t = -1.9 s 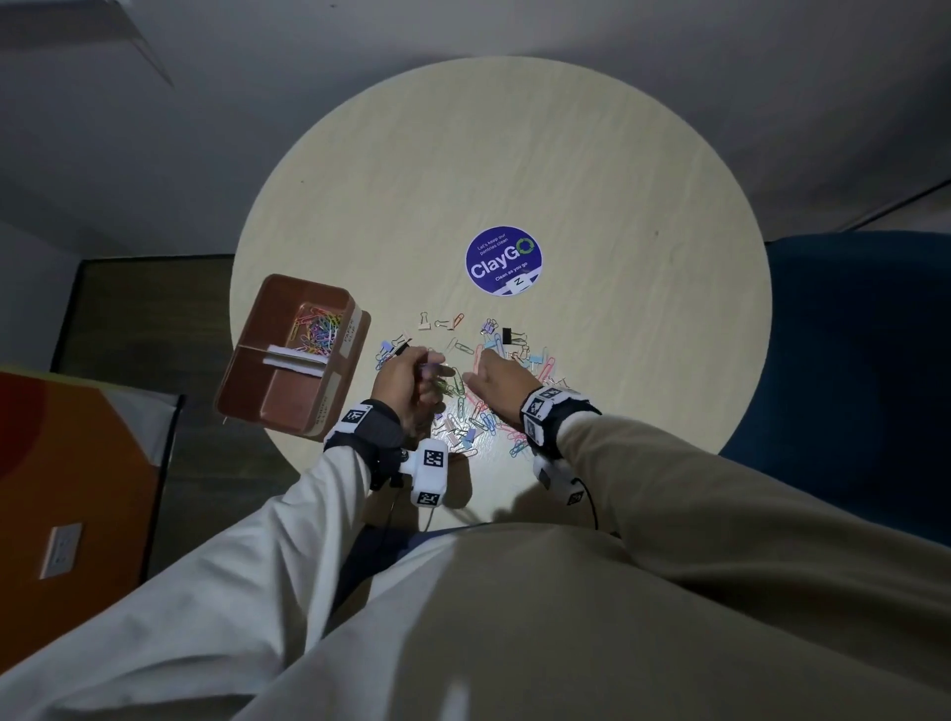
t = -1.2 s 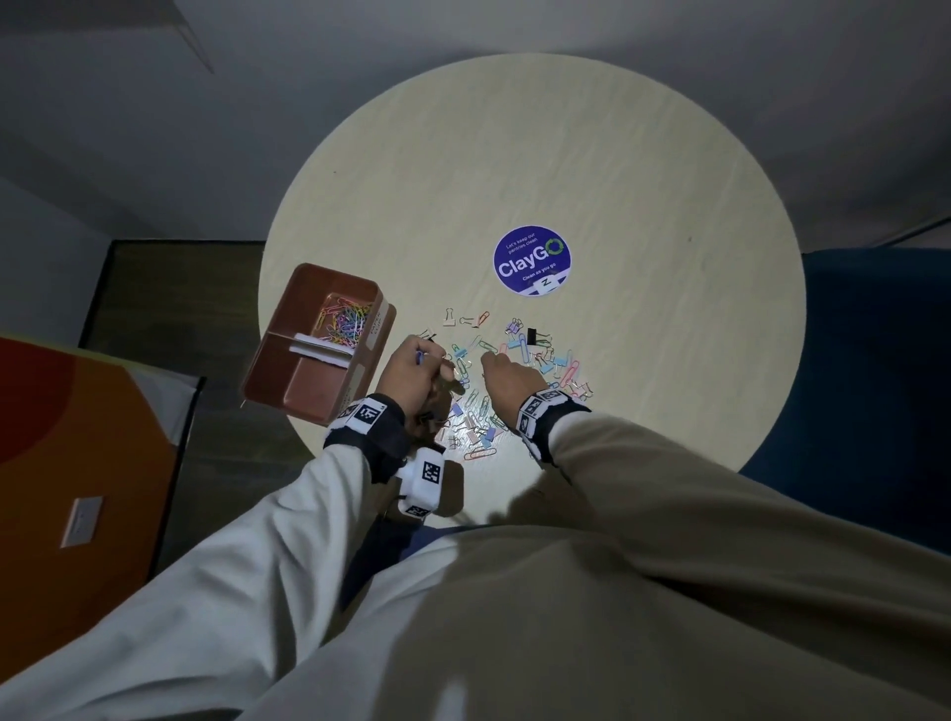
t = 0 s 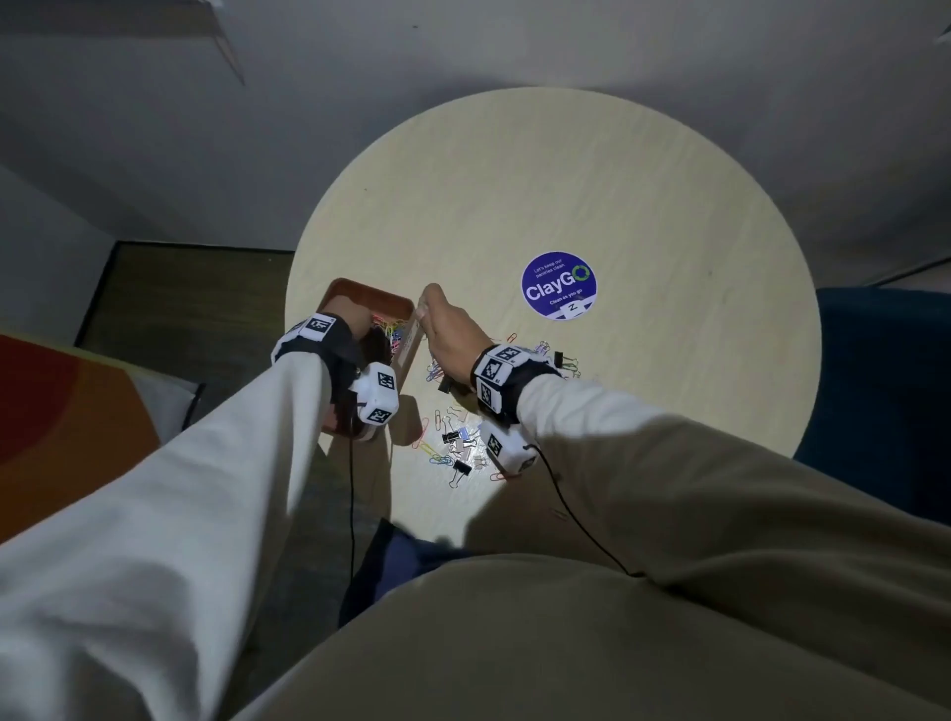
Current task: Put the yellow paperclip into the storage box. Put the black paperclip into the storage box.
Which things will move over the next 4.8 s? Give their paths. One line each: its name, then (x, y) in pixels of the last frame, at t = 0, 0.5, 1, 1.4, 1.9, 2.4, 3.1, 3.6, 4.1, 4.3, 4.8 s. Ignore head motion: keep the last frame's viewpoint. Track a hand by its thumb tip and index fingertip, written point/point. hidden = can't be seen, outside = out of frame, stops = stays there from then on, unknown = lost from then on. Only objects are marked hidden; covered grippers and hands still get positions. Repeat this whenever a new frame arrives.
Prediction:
left hand: (371, 318)/(370, 317) (314, 326)/(332, 314) (389, 344)/(398, 344) (464, 447)/(453, 421) (453, 429)/(449, 418) (428, 390)/(434, 372) (429, 391)/(437, 379) (455, 396)/(475, 393) (468, 414)/(457, 401) (462, 404)/(458, 399) (467, 403)/(460, 400)
right hand: (420, 310)/(429, 318) (372, 317)/(372, 318) (430, 329)/(413, 326) (499, 428)/(498, 430) (486, 444)/(486, 432) (507, 412)/(518, 405) (491, 385)/(502, 373) (529, 378)/(518, 368) (512, 381)/(525, 386) (507, 404)/(507, 389) (520, 393)/(522, 392)

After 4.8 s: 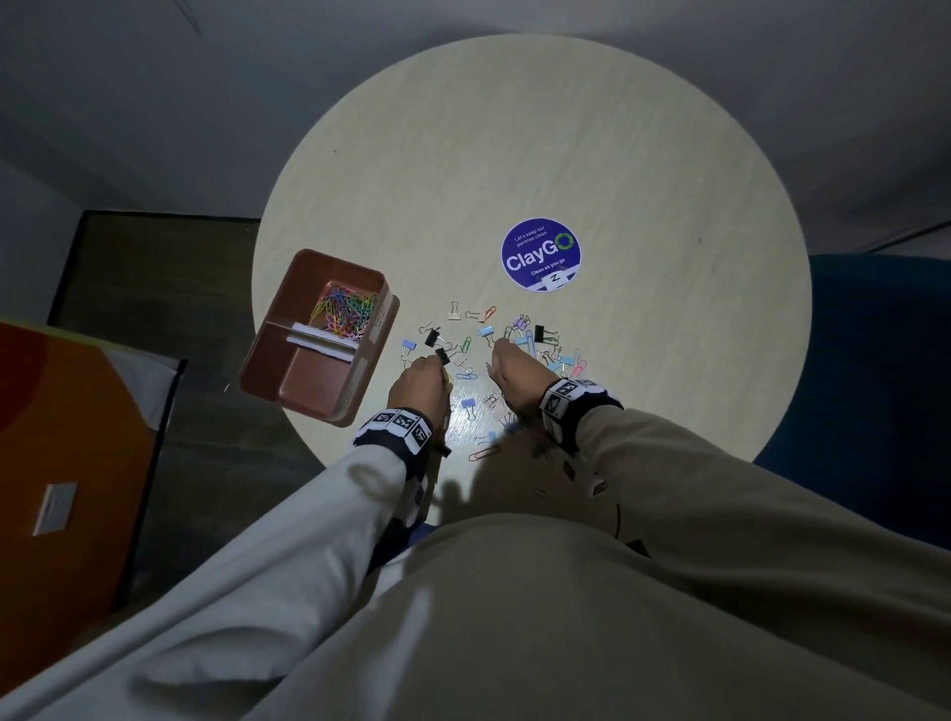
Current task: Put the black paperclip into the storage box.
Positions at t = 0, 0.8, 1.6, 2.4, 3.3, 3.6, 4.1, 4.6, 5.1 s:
light blue binder clip: (487, 332) (487, 332) (487, 332) (487, 332) (487, 332) (487, 332) (487, 332) (487, 332) (494, 353)
left hand: (444, 380)/(437, 376) (426, 393)/(429, 382) (441, 361)/(441, 364) (438, 358)/(447, 368) (426, 353)/(431, 352) (430, 365)/(442, 373) (455, 359)/(467, 338) (438, 383)/(449, 380) (502, 361)/(488, 348)
right hand: (498, 369)/(500, 368) (471, 373)/(469, 367) (505, 358)/(497, 357) (454, 360)/(466, 369) (468, 378)/(482, 379) (455, 339)/(459, 348) (517, 342)/(493, 318) (518, 358)/(523, 353) (532, 348)/(537, 359)

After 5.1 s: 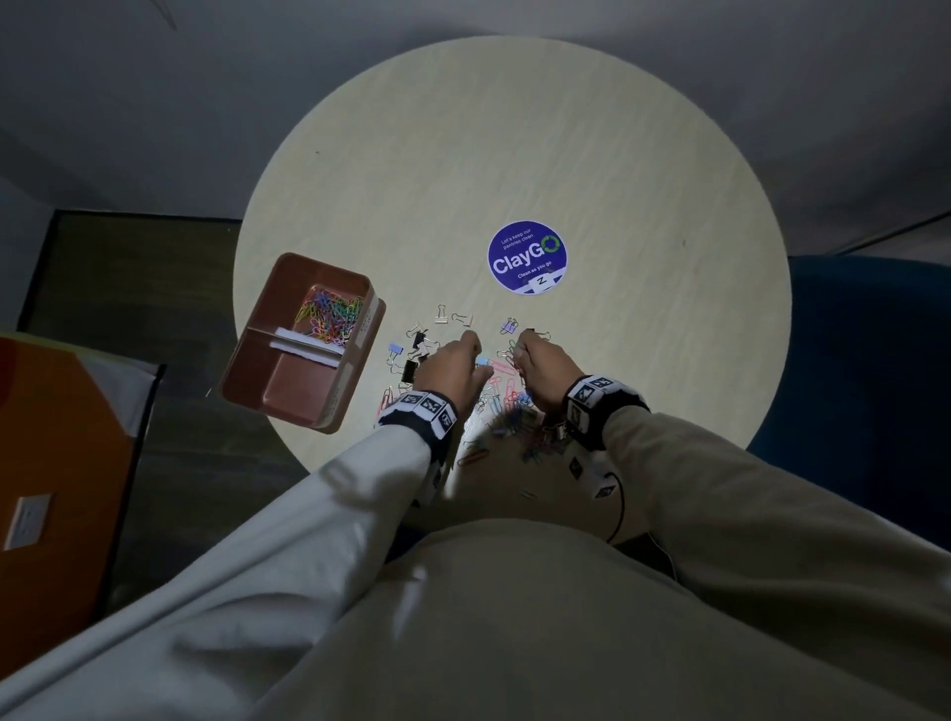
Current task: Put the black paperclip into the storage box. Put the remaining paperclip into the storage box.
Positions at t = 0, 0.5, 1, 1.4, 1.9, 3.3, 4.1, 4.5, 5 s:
light blue binder clip: (483, 360) hidden hidden hidden hidden (443, 343) (443, 343) (443, 343) hidden
left hand: (490, 364)/(476, 351) (450, 339)/(440, 333) (365, 275)/(362, 282) (285, 295)/(296, 294) (313, 293)/(320, 290) (462, 395)/(480, 370) (427, 395)/(439, 391) (463, 389)/(465, 383) (476, 367)/(476, 371)
right hand: (520, 351)/(525, 362) (528, 364)/(530, 371) (426, 304)/(432, 312) (314, 282)/(327, 290) (352, 276)/(336, 271) (515, 389)/(506, 364) (493, 414)/(516, 385) (513, 407)/(511, 384) (555, 374)/(543, 376)

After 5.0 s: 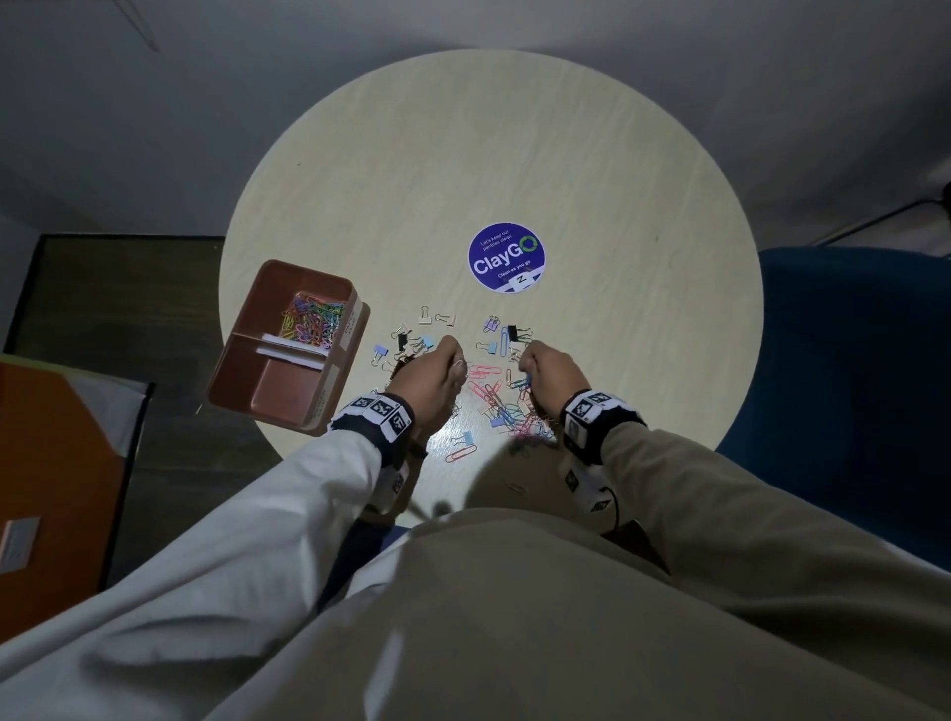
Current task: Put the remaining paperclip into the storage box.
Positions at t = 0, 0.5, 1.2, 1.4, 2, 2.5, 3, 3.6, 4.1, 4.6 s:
bunch of pink paperclips: (483, 373) (483, 373) (483, 373) (483, 373) (524, 359) (492, 343) (336, 264) hidden hidden hidden
left hand: (459, 363)/(459, 367) (465, 342)/(453, 361) (458, 370)/(461, 362) (469, 366)/(471, 360) (474, 377)/(475, 368) (457, 355)/(451, 346) (292, 296)/(291, 282) (279, 306)/(293, 285) (396, 372)/(397, 371) (409, 425)/(404, 421)
right hand: (536, 368)/(526, 370) (494, 393)/(505, 376) (509, 387)/(501, 368) (519, 379)/(509, 371) (536, 366)/(520, 370) (503, 354)/(487, 356) (351, 272)/(329, 281) (321, 287)/(318, 284) (438, 376)/(428, 380) (467, 437)/(468, 428)

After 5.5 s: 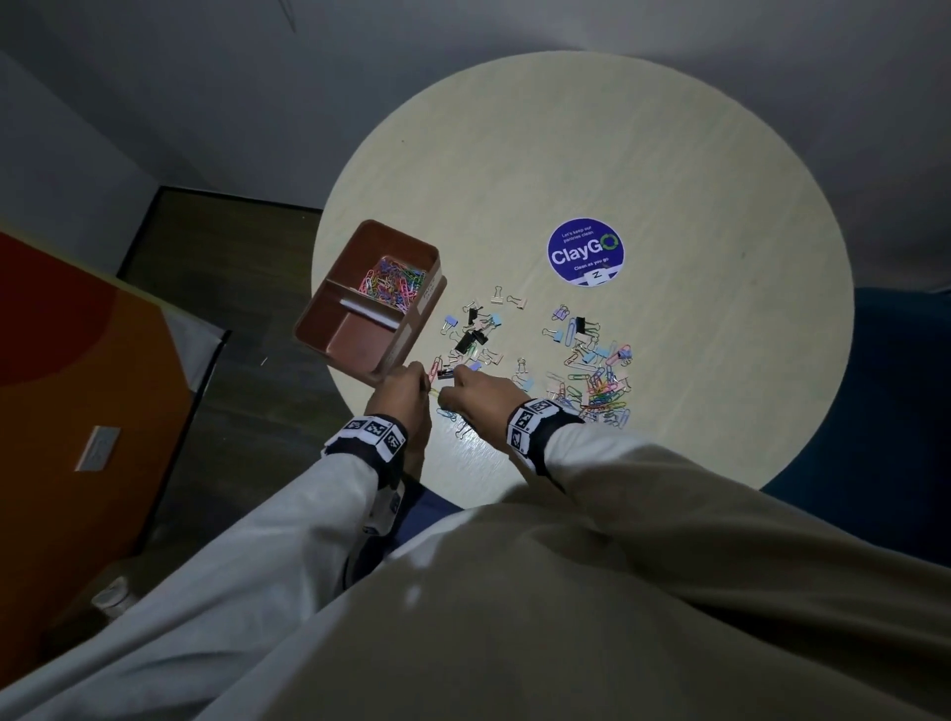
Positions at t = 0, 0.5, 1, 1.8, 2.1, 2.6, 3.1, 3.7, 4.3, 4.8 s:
yellow paperclip: (440, 395) (440, 395) (440, 395) hidden hidden hidden hidden (442, 400) (419, 393) (424, 384)
left hand: (417, 390)/(424, 389) (428, 380)/(428, 363) (429, 385)/(428, 381) (419, 378)/(429, 367) (435, 351)/(442, 358) (420, 354)/(439, 356) (416, 383)/(430, 373) (420, 405)/(429, 402) (409, 406)/(419, 393) (416, 395)/(430, 376)
right hand: (461, 410)/(456, 401) (511, 392)/(499, 384) (476, 344)/(477, 339) (494, 362)/(487, 344) (501, 365)/(488, 344) (466, 389)/(469, 395) (454, 406)/(452, 391) (479, 387)/(465, 375) (426, 362)/(423, 345) (449, 369)/(429, 338)

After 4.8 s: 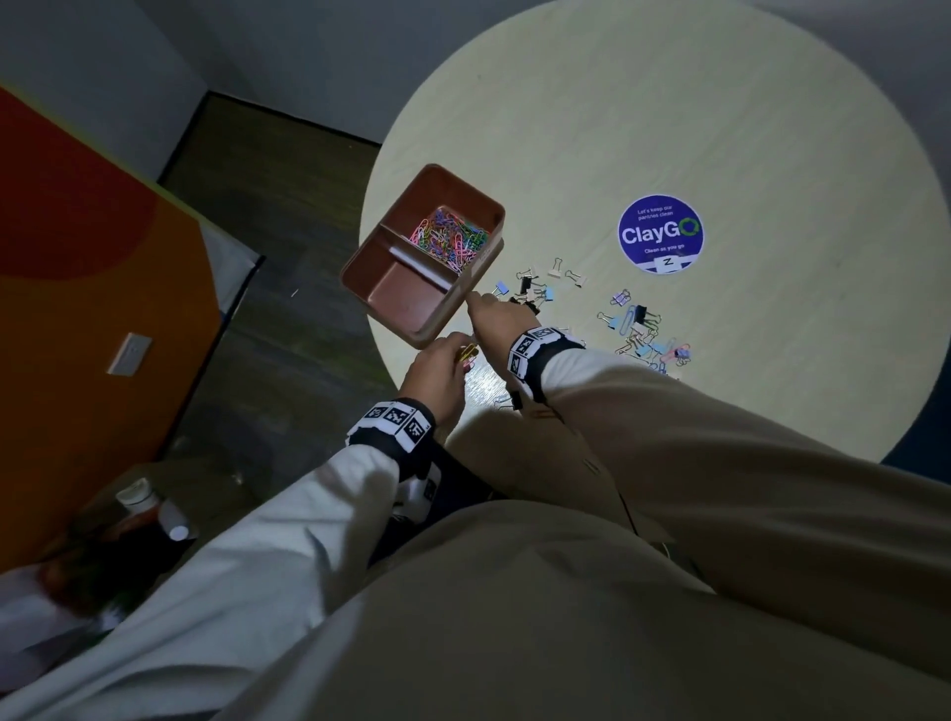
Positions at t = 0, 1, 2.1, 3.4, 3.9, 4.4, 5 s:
left hand: (457, 363)/(474, 345) (454, 217)/(414, 185) (479, 267)/(465, 218) (571, 405)/(583, 396) (595, 420)/(589, 410) (524, 407)/(583, 397) (567, 400)/(587, 381)
right hand: (494, 340)/(478, 303) (494, 313)/(487, 305) (540, 271)/(527, 268) (642, 432)/(637, 415) (655, 421)/(642, 389) (683, 416)/(666, 391) (613, 424)/(617, 395)

